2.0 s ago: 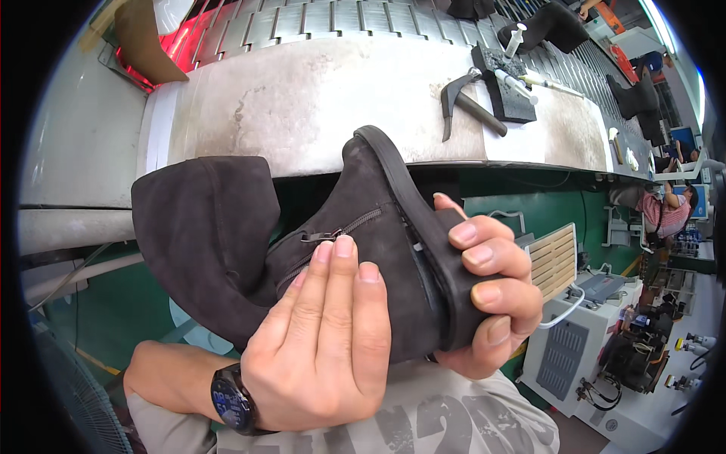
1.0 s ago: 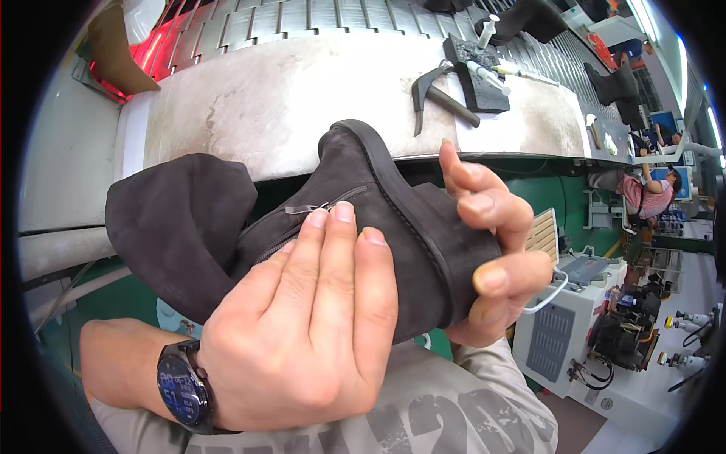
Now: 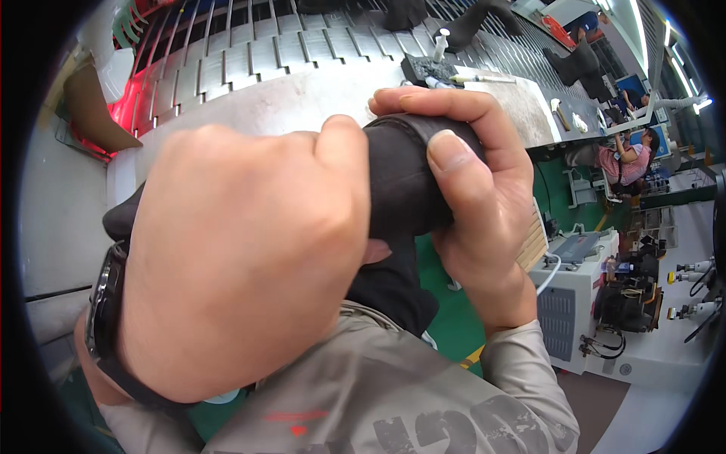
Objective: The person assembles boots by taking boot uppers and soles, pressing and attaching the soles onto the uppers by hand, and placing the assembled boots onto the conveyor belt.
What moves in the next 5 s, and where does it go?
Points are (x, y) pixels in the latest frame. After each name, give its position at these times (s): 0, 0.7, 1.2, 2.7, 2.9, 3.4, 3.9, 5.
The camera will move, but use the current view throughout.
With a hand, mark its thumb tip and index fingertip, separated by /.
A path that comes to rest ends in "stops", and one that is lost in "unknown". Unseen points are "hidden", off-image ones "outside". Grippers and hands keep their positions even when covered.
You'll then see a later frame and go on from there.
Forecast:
dark suede tall boot with sole: (380, 187) (234, 177) (242, 179) (245, 166) (251, 165) (247, 166) (254, 171) (246, 169)
left hand: (313, 260)/(326, 136) (296, 224)/(274, 117) (302, 235)/(277, 118) (328, 174)/(288, 97) (331, 172)/(294, 106) (333, 170)/(295, 105) (338, 149)/(297, 107) (345, 129)/(301, 106)
right hand: (435, 142)/(405, 98) (330, 170)/(336, 141) (348, 178)/(351, 150) (347, 126)/(320, 109) (347, 124)/(322, 116) (343, 126)/(330, 117) (355, 130)/(362, 121) (298, 33)/(302, 59)

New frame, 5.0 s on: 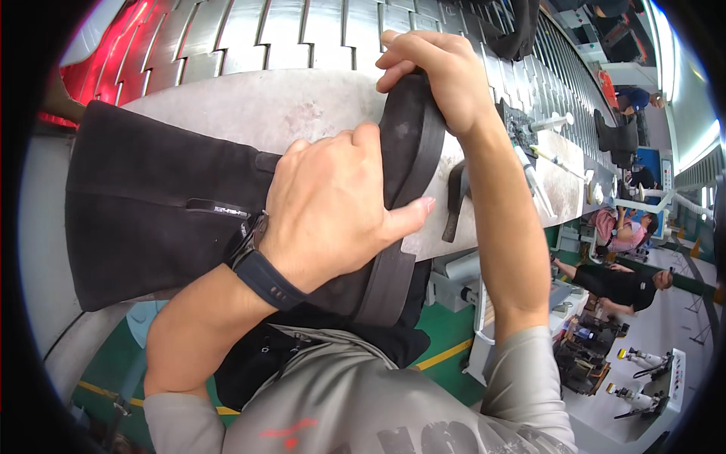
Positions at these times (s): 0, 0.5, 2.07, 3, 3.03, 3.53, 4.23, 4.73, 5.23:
dark suede tall boot with sole: (267, 210) (247, 225) (289, 269) (309, 263) (309, 264) (316, 244) (327, 237) (308, 232) (449, 285)
left hand: (419, 201)/(365, 135) (392, 142)/(356, 147) (345, 165)/(322, 180) (335, 175)/(329, 157) (337, 169)/(327, 151) (382, 294)/(368, 160) (379, 243)/(383, 179) (271, 327)/(330, 267) (105, 166)/(427, 103)
right hand: (400, 23)/(383, 58) (398, 85)/(384, 86) (420, 158)/(360, 173) (415, 337)/(379, 289) (419, 335)/(382, 285) (414, 254)/(407, 216) (364, 323)/(418, 253) (342, 357)/(385, 340) (377, 398)/(559, 330)

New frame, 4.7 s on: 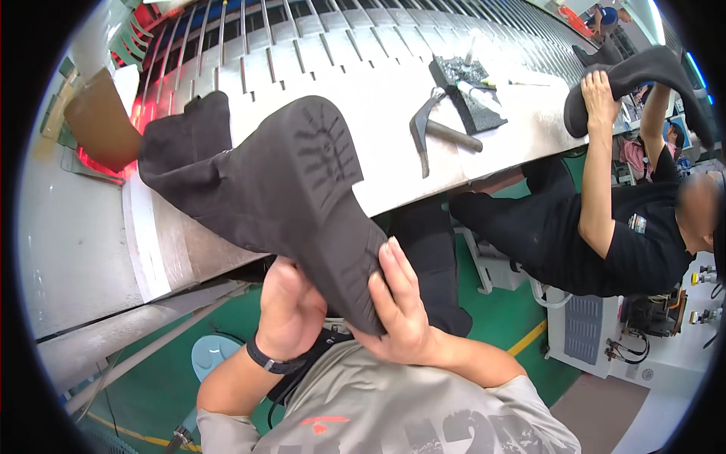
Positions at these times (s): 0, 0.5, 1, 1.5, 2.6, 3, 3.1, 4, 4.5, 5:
dark suede tall boot with sole: (284, 187) (281, 114) (290, 143) (315, 186) (361, 246) (357, 243) (358, 245) (360, 225) (364, 229) (349, 234)
left hand: (259, 255)/(317, 223) (165, 102)/(281, 68) (193, 39)/(269, 37) (205, 182)/(278, 114) (332, 215)/(334, 151) (334, 197)/(284, 102) (333, 195)/(272, 103) (289, 129)/(288, 183) (289, 155)/(296, 135) (264, 119)/(269, 105)
right hand: (354, 314)/(367, 266) (315, 271)/(399, 115) (265, 297)/(350, 140) (328, 303)/(361, 214) (355, 318)/(345, 276) (361, 316)/(348, 275) (364, 316)/(350, 275) (376, 306)/(354, 250) (531, 232)/(494, 182) (480, 182)/(450, 136)

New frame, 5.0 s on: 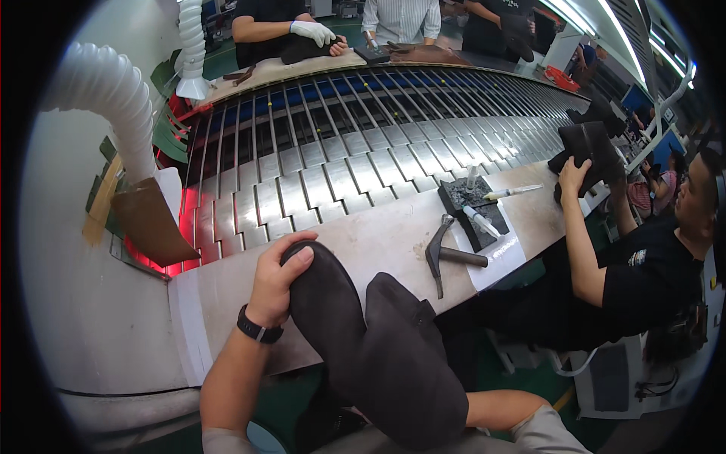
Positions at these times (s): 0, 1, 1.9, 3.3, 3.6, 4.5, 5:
dark suede tall boot with sole: (380, 346) (381, 348) (378, 353) (342, 144) stops
left hand: (306, 252)/(307, 235) (339, 285)/(335, 223) (332, 261)/(344, 240) (318, 248)/(310, 262) (323, 258)/(312, 267) (311, 264)/(299, 273) (314, 269)/(302, 275)
right hand: (483, 297)/(459, 259) (373, 398)/(377, 340) (372, 382)/(360, 342) (350, 252)/(348, 247) (344, 262)/(342, 260) (350, 279)/(360, 283) (351, 276)/(362, 282)

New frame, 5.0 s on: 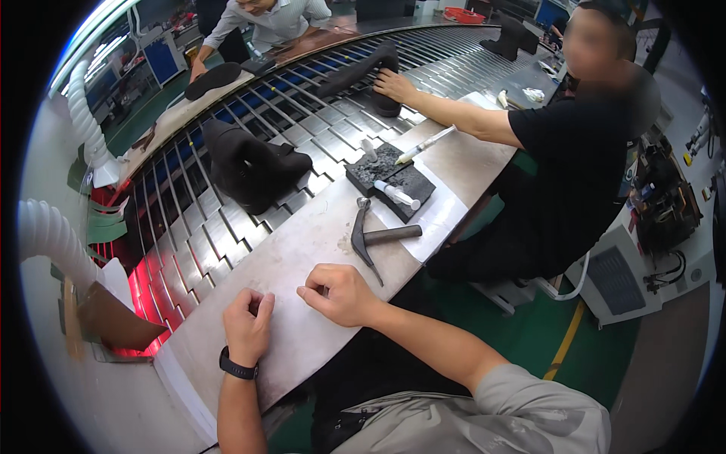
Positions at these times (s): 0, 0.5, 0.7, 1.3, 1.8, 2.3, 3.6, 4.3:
black rubber sole with grid pattern: hidden hidden hidden hidden hidden hidden (197, 238) (270, 288)
left hand: (269, 293)/(262, 302) (270, 289)/(264, 293) (225, 282)/(223, 279) (158, 307)/(137, 301) (135, 298)/(131, 304) (124, 308)/(121, 313) (197, 265)/(173, 249) (288, 361)/(275, 347)
right hand: (301, 288)/(314, 289) (311, 287)/(318, 288) (311, 293)/(316, 293) (314, 311)/(313, 304) (319, 321)/(315, 309) (311, 320)/(306, 307) (291, 306)/(301, 306) (299, 320)/(293, 287)

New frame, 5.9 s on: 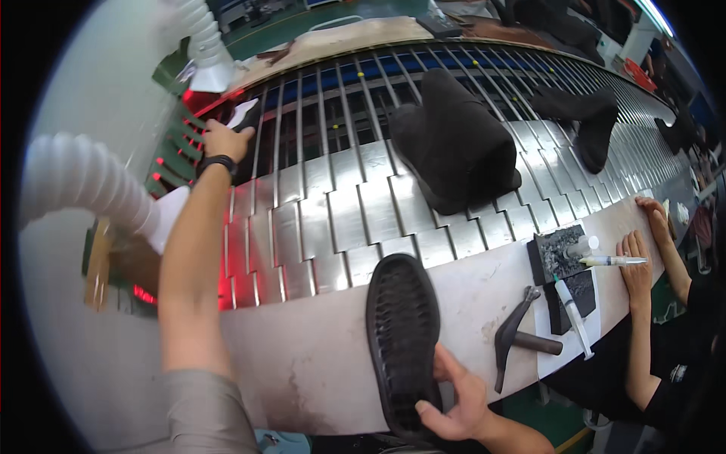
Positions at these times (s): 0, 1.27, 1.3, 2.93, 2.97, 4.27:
black rubber sole with grid pattern: (404, 344) hidden hidden hidden hidden outside
dark suede tall boot upper: (240, 136) (332, 439) outside outside outside (527, 442)
left hand: (246, 126)/(208, 120) outside/(151, 443) outside outside/(514, 445) outside/(514, 446) (426, 434)/(453, 416)
right hand: (419, 398)/(440, 341) outside outside (536, 415)/(522, 399) (536, 415)/(526, 395) (499, 418)/(482, 409)

